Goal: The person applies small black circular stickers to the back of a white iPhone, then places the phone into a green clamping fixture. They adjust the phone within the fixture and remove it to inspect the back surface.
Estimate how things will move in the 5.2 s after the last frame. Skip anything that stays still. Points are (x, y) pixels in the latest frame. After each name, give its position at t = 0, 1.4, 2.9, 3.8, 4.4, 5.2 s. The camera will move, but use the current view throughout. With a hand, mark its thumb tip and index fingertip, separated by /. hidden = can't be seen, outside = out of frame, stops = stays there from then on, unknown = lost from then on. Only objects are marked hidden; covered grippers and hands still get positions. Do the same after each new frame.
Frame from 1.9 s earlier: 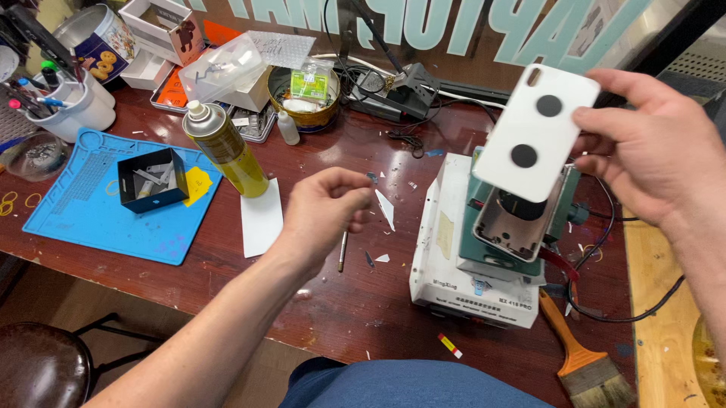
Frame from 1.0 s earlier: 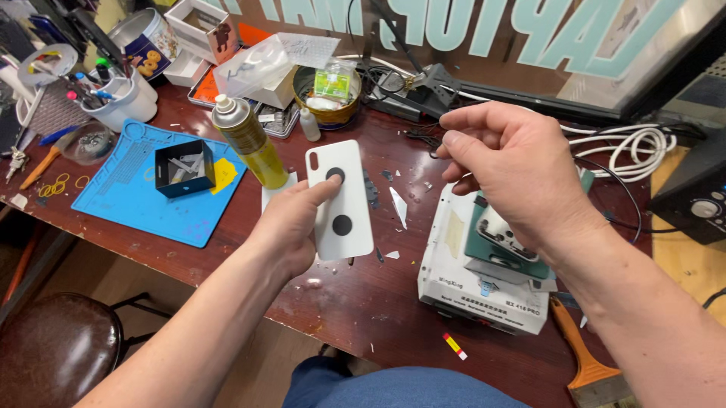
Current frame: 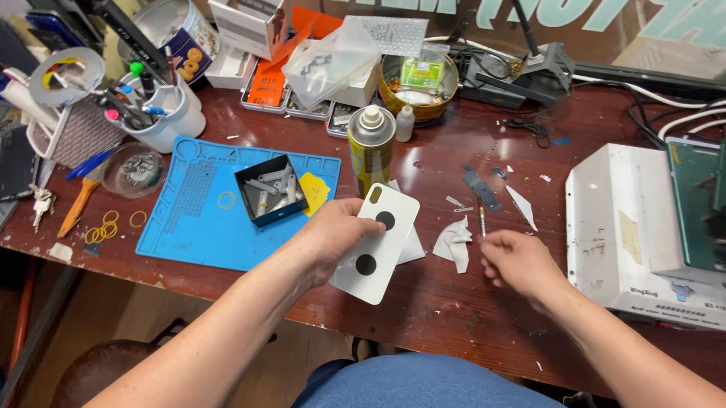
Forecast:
white iPhone back glass panel: (375, 243) (634, 205) (689, 205) (695, 191) (608, 156) (555, 160)
dark razor blade: hidden hidden (678, 260) outside (687, 149) (578, 166)
black round sticker: (365, 264) (619, 238) (692, 237) (700, 218) (617, 189) (563, 190)
black round sticker: (385, 221) (646, 174) (688, 174) (694, 159) (603, 121) (550, 128)
left hand: (383, 228)/(390, 220) (649, 185)/(653, 180) (690, 197)/(682, 173) (697, 195)/(692, 162) (619, 198)/(614, 162) (562, 197)/(559, 174)
right hand: (484, 246)/(477, 248) (724, 261)/outside (694, 264)/(690, 252) outside (693, 157)/(668, 146) (594, 171)/(587, 164)

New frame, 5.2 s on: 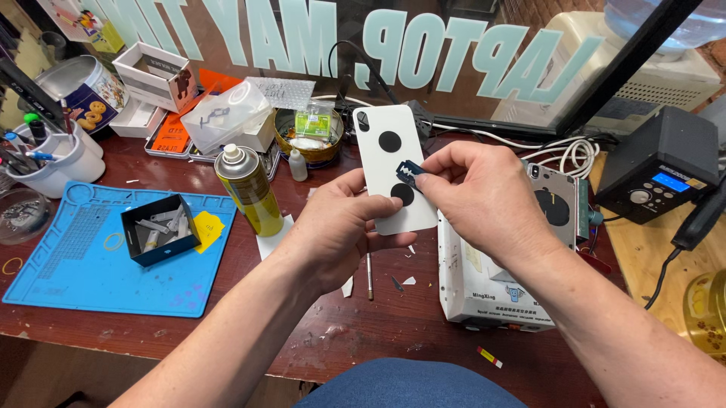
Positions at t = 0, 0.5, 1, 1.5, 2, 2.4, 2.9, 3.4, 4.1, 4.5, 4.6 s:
white iPhone back glass panel: (395, 169) (403, 173) (399, 174) (395, 176) (349, 156) (253, 162) (269, 140) (313, 124) (358, 137) (356, 142) (361, 150)
dark razor blade: (411, 175) (418, 181) (412, 185) (405, 187) (427, 145) (325, 252) (307, 270) stops
black round sticker: (402, 195) (408, 201) (403, 202) (398, 205) (362, 184) (268, 189) (290, 171) (336, 155) (368, 169) (363, 173) (363, 177)
black round sticker: (389, 142) (400, 145) (397, 145) (394, 149) (340, 132) (243, 139) (260, 123) (298, 101) (358, 109) (351, 114) (360, 126)
left hand: (397, 199)/(403, 182) (404, 207)/(410, 189) (398, 206)/(408, 187) (395, 209)/(404, 189) (353, 188)/(357, 173) (260, 192)/(268, 175) (280, 175)/(287, 163) (325, 161)/(330, 151) (372, 172)/(376, 176) (352, 157)/(368, 168) (350, 146)/(370, 174)
right hand: (423, 180)/(424, 176) (426, 188)/(425, 186) (423, 191)/(420, 184) (418, 193)/(416, 186) (432, 160)/(439, 142) (332, 251)/(331, 248) (310, 146)/(305, 167) (349, 149)/(347, 129) (377, 166)/(386, 161) (378, 164)/(378, 157) (375, 171)/(374, 161)

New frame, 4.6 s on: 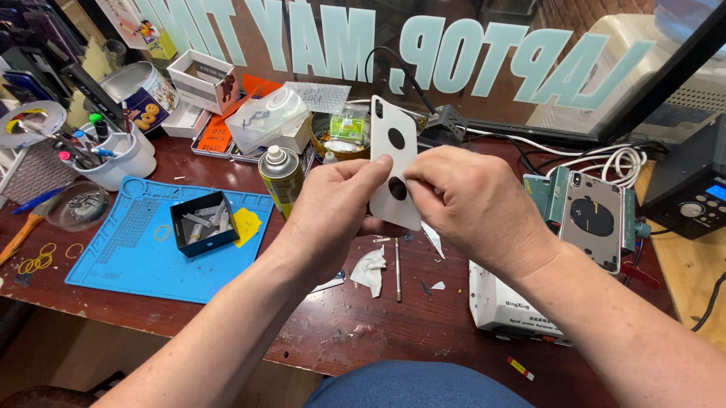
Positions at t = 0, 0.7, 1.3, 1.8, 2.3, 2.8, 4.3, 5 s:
white iPhone back glass panel: (396, 162) (407, 180) (384, 171) (383, 163) (377, 151) (369, 156) (341, 156) (356, 197)
black round sticker: (397, 188) (407, 208) (384, 197) (381, 193) (379, 183) (370, 190) (404, 180) (421, 253)
black round sticker: (396, 138) (413, 156) (384, 147) (385, 138) (376, 125) (369, 130) (339, 132) (350, 174)
left hand: (385, 158)/(403, 185) (402, 170)/(419, 202) (354, 139)/(404, 148) (346, 126)/(399, 133) (334, 112)/(396, 120) (328, 119)/(383, 123) (290, 128)/(359, 133) (323, 173)/(371, 169)
right hand: (410, 183)/(409, 173) (418, 201)/(427, 199) (397, 198)/(396, 180) (388, 185)/(394, 185) (384, 188)/(393, 151) (375, 191)/(379, 187) (409, 182)/(409, 180) (418, 255)/(425, 255)

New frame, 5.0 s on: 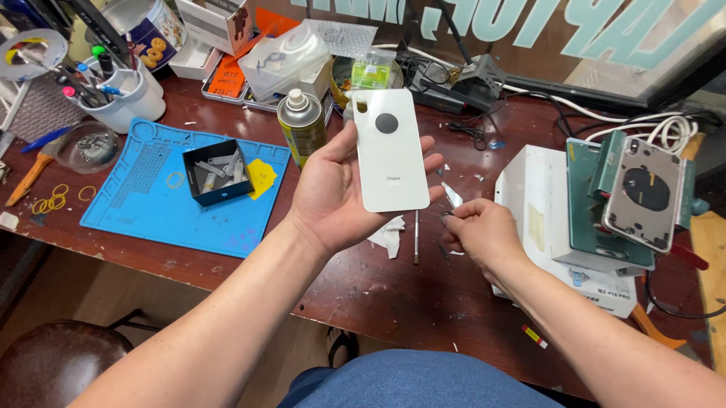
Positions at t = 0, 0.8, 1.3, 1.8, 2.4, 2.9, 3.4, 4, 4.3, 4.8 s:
white iPhone back glass panel: (390, 151) (329, 200) (299, 209) (309, 200) (388, 177) (443, 170) (457, 172) (454, 178) (454, 179) (450, 185)
dark razor blade: (353, 230) (353, 230) (353, 230) (363, 214) (408, 120) (477, 113) (486, 118) (483, 124) (484, 124) (476, 132)
black round sticker: (386, 124) (323, 179) (293, 187) (301, 178) (387, 148) (442, 137) (458, 139) (456, 145) (455, 145) (452, 153)
left hand: (354, 121)/(409, 119) (325, 195)/(336, 179) (287, 192)/(303, 188) (292, 182)/(311, 170) (379, 160)/(393, 147) (432, 152)/(448, 138) (450, 151)/(466, 142) (448, 155)/(465, 146) (449, 155)/(465, 147) (446, 161)/(461, 152)
right hand: (444, 218)/(451, 218) (444, 247)/(444, 240) (372, 224)/(374, 215) (368, 220)/(370, 211) (417, 137)/(411, 126) (483, 122)/(478, 122) (490, 129)/(490, 127) (484, 140)/(482, 137) (485, 138)/(481, 132) (480, 144)/(478, 135)

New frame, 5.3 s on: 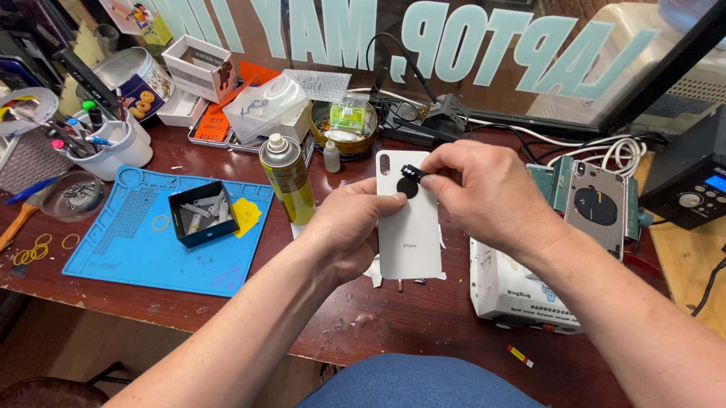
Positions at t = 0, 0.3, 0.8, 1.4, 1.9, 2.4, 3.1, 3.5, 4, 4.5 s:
white iPhone back glass panel: (408, 214) (377, 214) (356, 202) (387, 198) (408, 204) (410, 212) (419, 217) (420, 216) (423, 202) (418, 191)
dark razor blade: (414, 175) (427, 143) (416, 277) stops
black round sticker: (407, 188) (375, 189) (347, 178) (385, 172) (413, 183) (411, 186) (424, 194) (427, 195) (425, 178) (421, 178)
left hand: (402, 195)/(416, 187) (373, 197)/(383, 187) (342, 188)/(351, 173) (386, 192)/(395, 175) (415, 197)/(427, 185) (407, 206)/(420, 192) (422, 215)/(436, 206) (418, 215)/(437, 206) (417, 200)/(435, 187) (404, 203)/(420, 174)
right hand: (429, 183)/(427, 177) (436, 159)/(439, 145) (419, 224)/(424, 214) (393, 171)/(394, 164) (426, 185)/(432, 184) (427, 184)/(428, 163) (437, 188)/(439, 140) (438, 192)/(444, 151) (437, 179)/(439, 176) (427, 175)/(424, 187)

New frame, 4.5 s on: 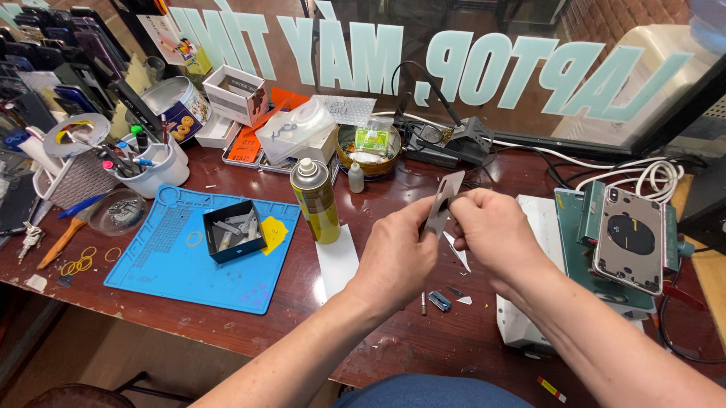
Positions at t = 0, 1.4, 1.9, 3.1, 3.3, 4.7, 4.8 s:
white iPhone back glass panel: (440, 218) (439, 220) (443, 228) (435, 215) (418, 224) (372, 249) (366, 250)
black round sticker: (444, 205) (436, 198) (443, 207) (434, 195) (415, 197) (360, 232) (356, 233)
left hand: (426, 230)/(443, 202) (431, 219)/(442, 210) (439, 229)/(451, 207) (429, 217)/(437, 201) (417, 219)/(424, 203) (350, 245)/(360, 234) (345, 244)/(357, 235)
right hand: (449, 202)/(447, 214) (442, 201)/(451, 180) (453, 206)/(454, 203) (441, 197)/(445, 196) (422, 196)/(424, 198) (457, 267)/(458, 257) (454, 271)/(455, 265)

